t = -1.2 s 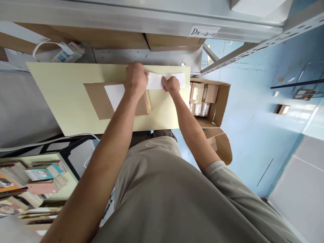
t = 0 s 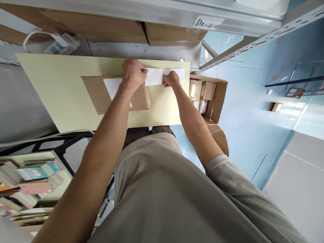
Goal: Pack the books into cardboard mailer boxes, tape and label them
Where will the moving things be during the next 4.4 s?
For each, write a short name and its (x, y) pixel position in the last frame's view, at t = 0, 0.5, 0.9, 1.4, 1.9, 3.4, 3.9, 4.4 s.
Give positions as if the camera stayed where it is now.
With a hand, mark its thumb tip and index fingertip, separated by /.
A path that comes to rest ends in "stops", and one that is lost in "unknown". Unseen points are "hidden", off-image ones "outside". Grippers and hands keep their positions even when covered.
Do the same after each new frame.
white shipping label with yellow mark: (154, 77) (138, 85) (105, 110) (40, 139) (2, 146) (15, 136) (14, 128) (44, 131)
translucent label backing paper: hidden hidden hidden hidden hidden (11, 136) outside hidden
left hand: (155, 65)/(146, 70) (111, 89)/(108, 97) (77, 112)/(84, 114) outside/(19, 137) outside (19, 148)/(4, 117) outside outside
right hand: (160, 73)/(162, 77) (149, 71)/(157, 81) (109, 107)/(130, 110) (42, 138)/(80, 125) outside/(43, 128) (15, 143)/(33, 143) (23, 136)/(51, 134) (41, 133)/(65, 132)

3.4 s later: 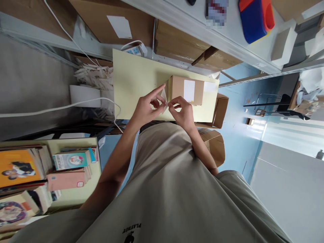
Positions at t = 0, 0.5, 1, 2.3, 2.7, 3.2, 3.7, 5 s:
white shipping label with yellow mark: (166, 99) (163, 94) (178, 99) (197, 96) (193, 95) (195, 86) (205, 93) (197, 97)
translucent label backing paper: (164, 98) (132, 85) hidden hidden hidden hidden hidden hidden
left hand: (166, 106)/(167, 86) (136, 83)/(134, 71) (136, 60)/(127, 64) (191, 93)/(181, 95) (187, 93)/(179, 98) (194, 97)/(186, 101) (192, 93)/(189, 93) (193, 100)/(188, 101)
right hand: (167, 102)/(168, 106) (175, 98)/(176, 102) (185, 98)/(182, 103) (209, 98)/(205, 100) (204, 93)/(201, 98) (200, 75)/(203, 76) (218, 85)/(215, 84) (204, 98)/(201, 100)

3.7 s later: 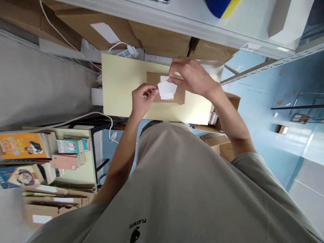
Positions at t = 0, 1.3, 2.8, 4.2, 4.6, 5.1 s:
white shipping label with yellow mark: (167, 88) (164, 94) (168, 87) stops
left hand: (158, 89)/(156, 90) (157, 97)/(155, 99) (163, 87)/(162, 88) (162, 88)/(161, 89) (167, 98)/(161, 90) (162, 86)/(160, 90)
right hand: (166, 77)/(174, 77) (170, 95)/(174, 98) (169, 87)/(173, 89) (169, 88)/(172, 90) (168, 96)/(173, 92) (171, 84)/(173, 91)

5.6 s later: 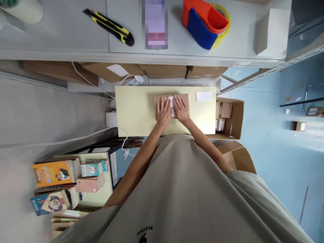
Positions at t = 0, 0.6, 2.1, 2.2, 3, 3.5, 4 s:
sealed brown cardboard mailer box: (171, 106) (171, 106) (168, 124) (169, 124) (215, 134) (240, 143) (230, 131)
white shipping label with yellow mark: (171, 107) (171, 105) hidden hidden (218, 126) hidden hidden
left hand: (171, 108)/(171, 98) (170, 118)/(170, 107) (155, 121)/(155, 121) (155, 122)/(155, 121) (198, 129)/(198, 126) (239, 147)/(241, 139) (230, 134)/(230, 127)
right hand: (173, 106)/(171, 98) (173, 122)/(173, 108) (184, 122)/(187, 130) unknown

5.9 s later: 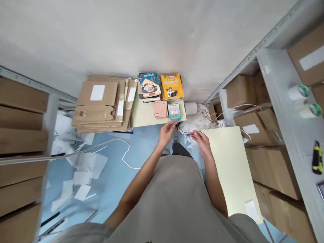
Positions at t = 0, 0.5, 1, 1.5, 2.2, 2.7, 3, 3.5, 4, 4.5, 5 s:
blue illustrated children's book: (149, 84) (149, 84) (149, 85) (149, 90) (125, 97) (122, 97) (144, 98) (207, 134) (241, 153) (252, 161) (247, 161)
left hand: (176, 124)/(177, 122) (162, 111)/(161, 111) (147, 97)/(146, 96) (140, 90)/(141, 96) (107, 107)/(109, 104) (104, 105)/(107, 104) (122, 95)/(130, 101) (202, 131)/(201, 129) (247, 157)/(239, 151) (255, 169)/(255, 159) (257, 161)/(246, 155)
right hand: (194, 132)/(192, 131) (175, 110)/(174, 112) (157, 92)/(158, 90) unknown

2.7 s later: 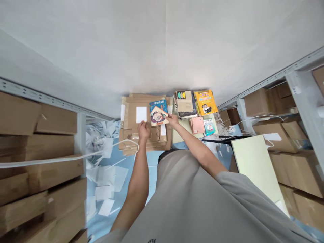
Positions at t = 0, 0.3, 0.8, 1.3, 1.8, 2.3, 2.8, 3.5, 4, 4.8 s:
blue illustrated children's book: (159, 113) (187, 115) (255, 148) (284, 164) (297, 170) (293, 170) (297, 170) (291, 167) (295, 170) (307, 174)
left hand: (148, 124)/(149, 122) (177, 117)/(177, 120) (255, 147)/(246, 144) (290, 167)/(278, 160) (299, 176)/(295, 167) (302, 170)/(285, 164) (295, 180)/(291, 172) (303, 171)/(289, 164) (299, 172)/(292, 157) (313, 170)/(307, 166)
right hand: (162, 115)/(164, 116) (194, 122)/(192, 121) (265, 161)/(256, 154) (295, 177)/(285, 172) (309, 175)/(293, 172) (312, 182)/(294, 172) (307, 175)/(294, 171) (311, 180)/(294, 171) (317, 181)/(300, 173) outside/(318, 179)

